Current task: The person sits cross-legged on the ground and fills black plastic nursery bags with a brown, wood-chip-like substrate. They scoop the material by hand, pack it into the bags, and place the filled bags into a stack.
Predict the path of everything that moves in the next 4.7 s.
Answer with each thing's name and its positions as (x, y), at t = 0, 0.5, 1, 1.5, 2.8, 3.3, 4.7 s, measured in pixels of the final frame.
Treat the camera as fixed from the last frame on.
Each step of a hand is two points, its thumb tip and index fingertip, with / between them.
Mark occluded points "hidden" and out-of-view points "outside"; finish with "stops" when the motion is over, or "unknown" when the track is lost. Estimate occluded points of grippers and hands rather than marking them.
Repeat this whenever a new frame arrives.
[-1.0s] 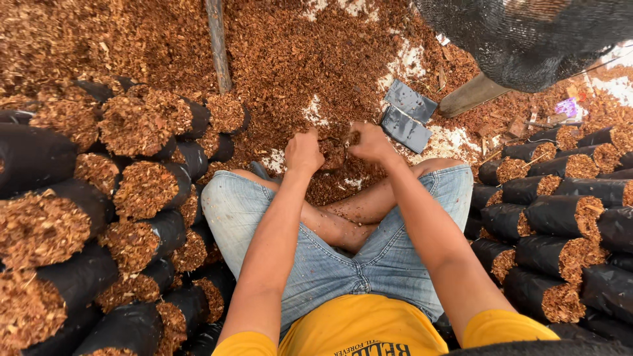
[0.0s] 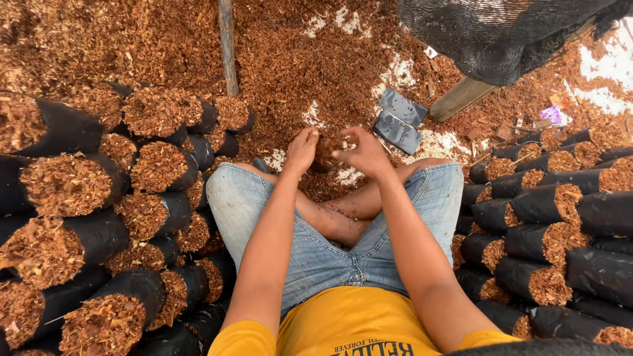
black nursery bag filled with wood chips: (328, 152) (319, 140) (326, 146) (331, 154) (327, 172) (328, 156) (334, 162)
left hand: (314, 132)/(313, 128) (330, 135)/(325, 123) (318, 132)/(323, 125) (320, 154)/(322, 144) (320, 160)/(307, 138) (317, 141)/(305, 138) (317, 160)/(321, 148)
right hand: (336, 155)/(344, 135) (336, 123)/(350, 93) (338, 137)/(330, 121) (345, 153)/(341, 145) (336, 184)/(335, 179) (339, 143)/(345, 139) (347, 157)/(349, 148)

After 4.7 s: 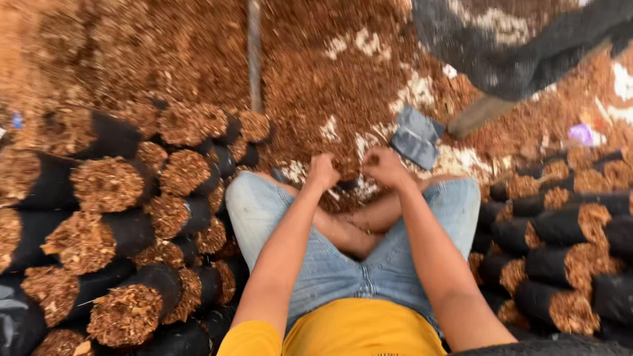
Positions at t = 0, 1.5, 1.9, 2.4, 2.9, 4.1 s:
black nursery bag filled with wood chips: (346, 172) (347, 175) (377, 199) outside outside hidden
left hand: (329, 170)/(334, 158) (347, 157)/(339, 160) (323, 153)/(322, 153) (323, 157)/(322, 156) (322, 159)/(321, 158) (328, 173)/(325, 165)
right hand: (359, 167)/(362, 158) (356, 160)/(365, 160) (396, 194)/(386, 195) outside outside (390, 148)/(397, 133)

